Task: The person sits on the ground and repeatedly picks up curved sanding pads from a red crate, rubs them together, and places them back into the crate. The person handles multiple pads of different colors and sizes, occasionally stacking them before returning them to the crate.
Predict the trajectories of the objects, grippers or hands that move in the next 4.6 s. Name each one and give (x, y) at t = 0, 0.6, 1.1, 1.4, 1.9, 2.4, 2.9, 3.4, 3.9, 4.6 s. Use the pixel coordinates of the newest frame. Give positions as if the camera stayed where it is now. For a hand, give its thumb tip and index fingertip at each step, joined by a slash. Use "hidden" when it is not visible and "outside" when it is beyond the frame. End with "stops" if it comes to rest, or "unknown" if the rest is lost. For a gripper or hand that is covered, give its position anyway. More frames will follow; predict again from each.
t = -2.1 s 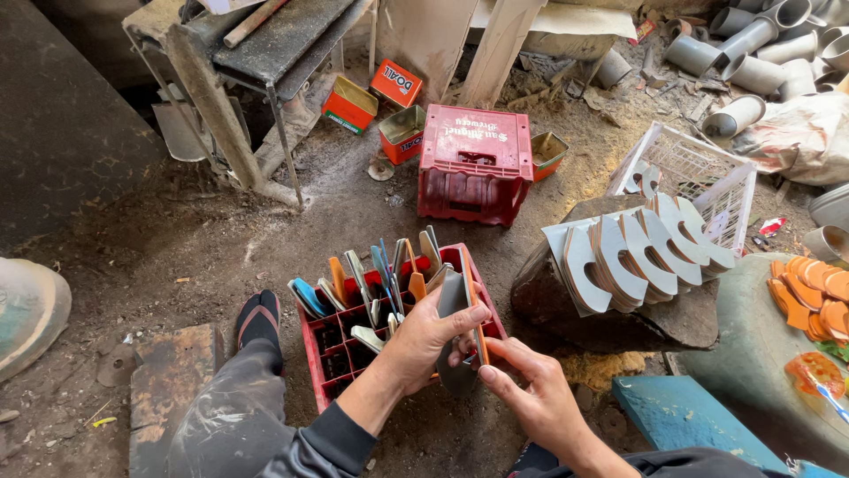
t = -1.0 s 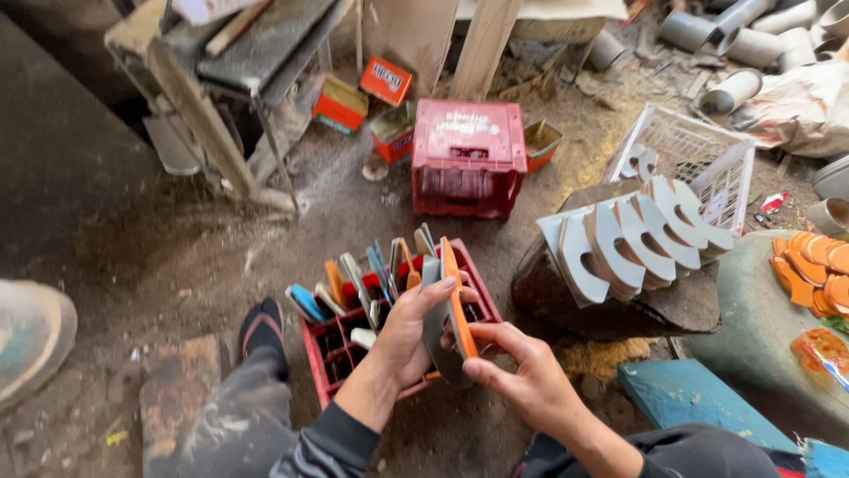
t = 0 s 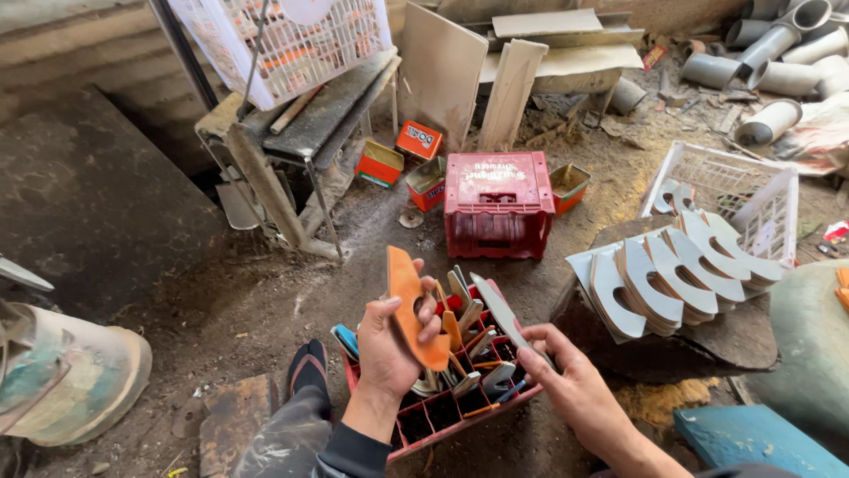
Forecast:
gray and orange curved pad stack: (410, 312) (461, 306) (454, 312) (455, 313) (456, 315) (456, 317) (456, 320) (455, 320) (427, 326) (425, 333)
left hand: (394, 296)/(418, 264) (427, 288)/(461, 264) (425, 293)/(463, 270) (432, 296)/(463, 271) (435, 298)/(466, 273) (434, 301)/(467, 277) (437, 303)/(467, 277) (435, 301)/(467, 279) (386, 285)/(424, 267) (391, 288)/(432, 269)
right hand: (521, 351)/(512, 343) (476, 356)/(484, 320) (469, 364)/(477, 330) (468, 367)/(477, 333) (467, 369)/(478, 337) (467, 371)/(477, 340) (466, 373)/(476, 342) (465, 375)/(477, 339) (464, 389)/(483, 316) (459, 402)/(472, 342)

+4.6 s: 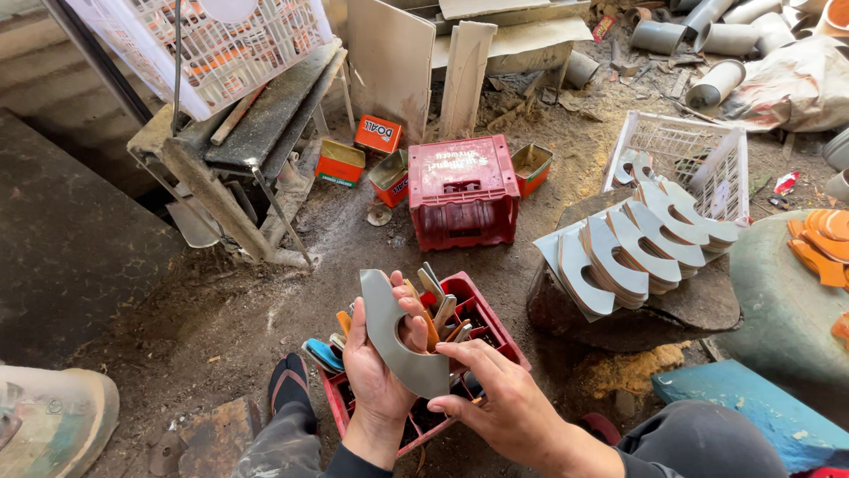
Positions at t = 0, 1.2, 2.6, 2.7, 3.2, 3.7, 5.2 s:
gray and orange curved pad stack: (393, 343) (397, 350) (403, 359) (402, 361) (393, 350) (403, 347) (451, 410)
left hand: (355, 300)/(394, 276) (371, 305)/(404, 287) (387, 310)/(421, 288) (386, 312)/(418, 290) (363, 302)/(407, 285) (369, 300)/(419, 299) (409, 301)/(420, 356)
right hand: (433, 410)/(441, 347) (430, 424)/(434, 364) (440, 404)/(434, 391) (440, 400)/(436, 390) (447, 379)/(437, 384) (446, 390)/(437, 400) (460, 383)/(469, 429)

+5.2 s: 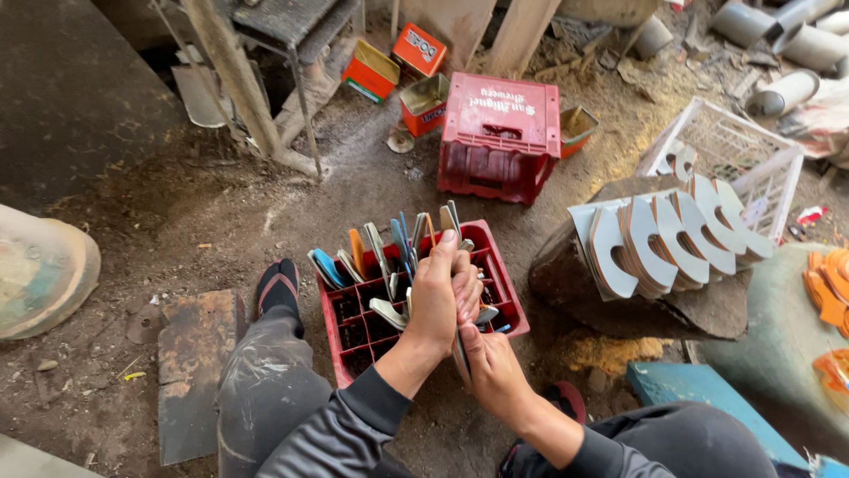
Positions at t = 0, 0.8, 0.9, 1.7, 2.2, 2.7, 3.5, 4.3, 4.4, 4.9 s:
gray and orange curved pad stack: (460, 348) (462, 352) (469, 337) (524, 296) (525, 315) (562, 334) (560, 356) (563, 353) (568, 353) (557, 288)
left hand: (446, 230)/(446, 289) (455, 243)/(471, 305) (448, 244)/(490, 286) (527, 308)/(533, 280) (524, 296)/(536, 275) (537, 323)/(536, 376) (550, 356)/(551, 393) (553, 399)/(537, 387) (555, 396)/(538, 386) (545, 341)/(523, 290)
right hand: (470, 324)/(466, 368) (471, 349)/(448, 368) (475, 347)/(454, 339) (533, 290)/(525, 281) (563, 259)/(538, 274) (603, 250)/(588, 292) (581, 254)/(584, 302) (589, 264)/(594, 307) (598, 252)/(596, 299) (565, 275)/(543, 289)

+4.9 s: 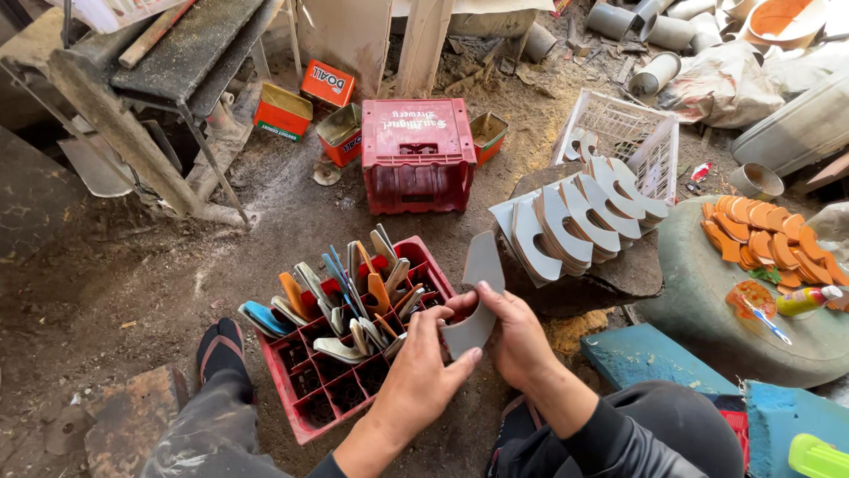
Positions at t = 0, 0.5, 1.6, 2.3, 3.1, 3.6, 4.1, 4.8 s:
gray and orange curved pad stack: (480, 299) (489, 295) (489, 295) (479, 300) (395, 333) (402, 352) (502, 236) (524, 225)
left hand: (477, 352)/(448, 308) (492, 371)/(478, 391) (510, 355)/(477, 374) (468, 355)/(462, 377) (358, 277)/(396, 285) (375, 292)/(391, 331) (347, 278)/(378, 277) (344, 277)/(366, 274)
right hand: (486, 284)/(469, 301) (526, 276)/(504, 324) (515, 261)/(492, 317) (517, 279)/(489, 326) (416, 358)/(410, 370) (418, 375)/(424, 414) (490, 260)/(515, 253) (485, 264)/(504, 251)

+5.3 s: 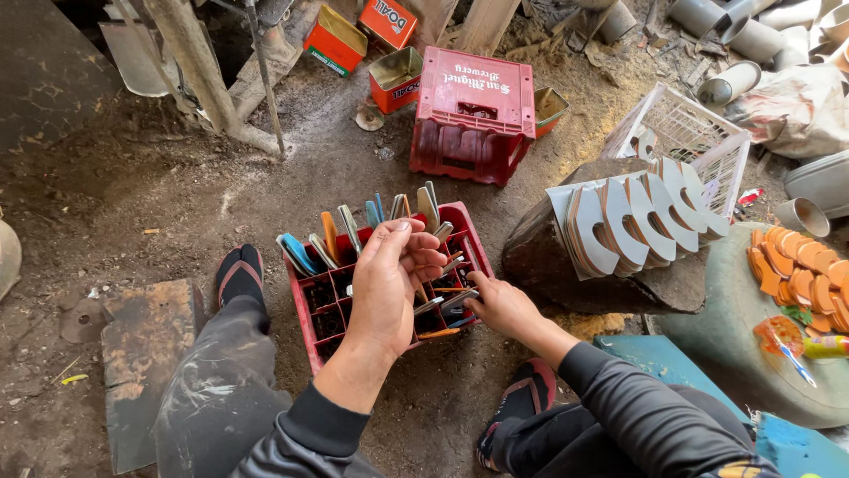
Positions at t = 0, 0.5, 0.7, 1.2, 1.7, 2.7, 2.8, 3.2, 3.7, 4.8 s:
blue curved pad: (459, 323) (459, 323) (459, 323) (459, 323) (465, 308) (491, 311) (491, 312) (485, 311) (483, 296) (469, 270)
pair of gray curved pads: (455, 301) (455, 301) (455, 301) (455, 301) (456, 306) (470, 341) (469, 341) (463, 338) (466, 321) (465, 283)
left hand: (399, 228)/(416, 228) (398, 228)/(416, 229) (401, 229)/(419, 230) (401, 230)/(419, 232) (403, 230)/(421, 231) (505, 319)/(517, 313) (504, 321)/(519, 310) (504, 318)/(516, 315) (500, 310)/(514, 308) (481, 279)/(486, 282)
right hand: (465, 302)/(470, 276) (458, 292)/(476, 297) (463, 298)/(474, 301) (474, 295)/(473, 299) (467, 298)/(474, 302) (555, 245)/(551, 277) (554, 244)/(552, 277) (546, 248)/(539, 277) (528, 268)/(530, 260) (474, 315)/(478, 276)

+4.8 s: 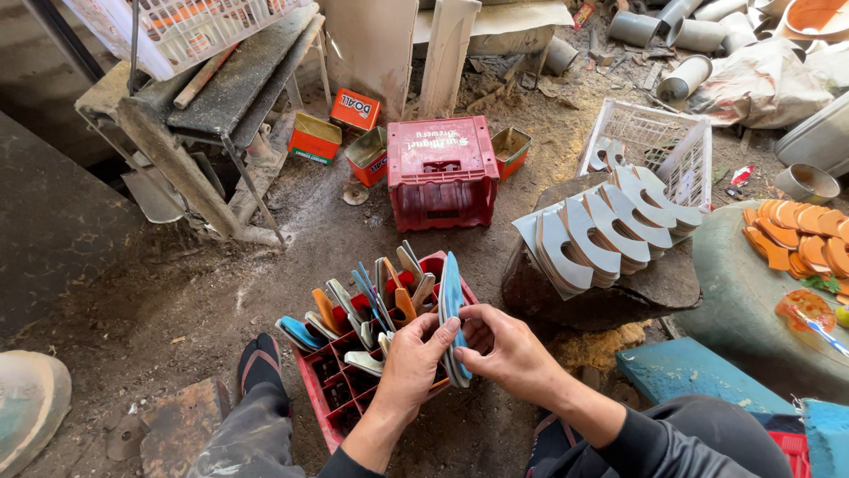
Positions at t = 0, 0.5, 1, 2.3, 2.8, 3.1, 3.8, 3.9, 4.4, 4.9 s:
blue curved pad: (452, 312) (529, 271) (471, 303) (453, 337) (490, 292) (456, 295) (439, 313) stops
pair of gray curved pads: (444, 325) (427, 297) (438, 299) (406, 306) (400, 315) (410, 306) (401, 296) stops
left hand: (453, 318)/(463, 320) (415, 297)/(433, 294) (431, 304)/(444, 293) (382, 296)/(424, 281) (371, 288)/(411, 273) (396, 294)/(423, 280) (412, 302)/(433, 279) (412, 303)/(433, 279) (412, 307)/(439, 284) (414, 310)/(438, 286)
right hand: (456, 353)/(455, 316) (526, 309)/(515, 283) (446, 363)/(460, 317) (442, 385)/(462, 339) (462, 340)/(482, 321) (473, 336)/(475, 316) (453, 360)/(464, 325) stops

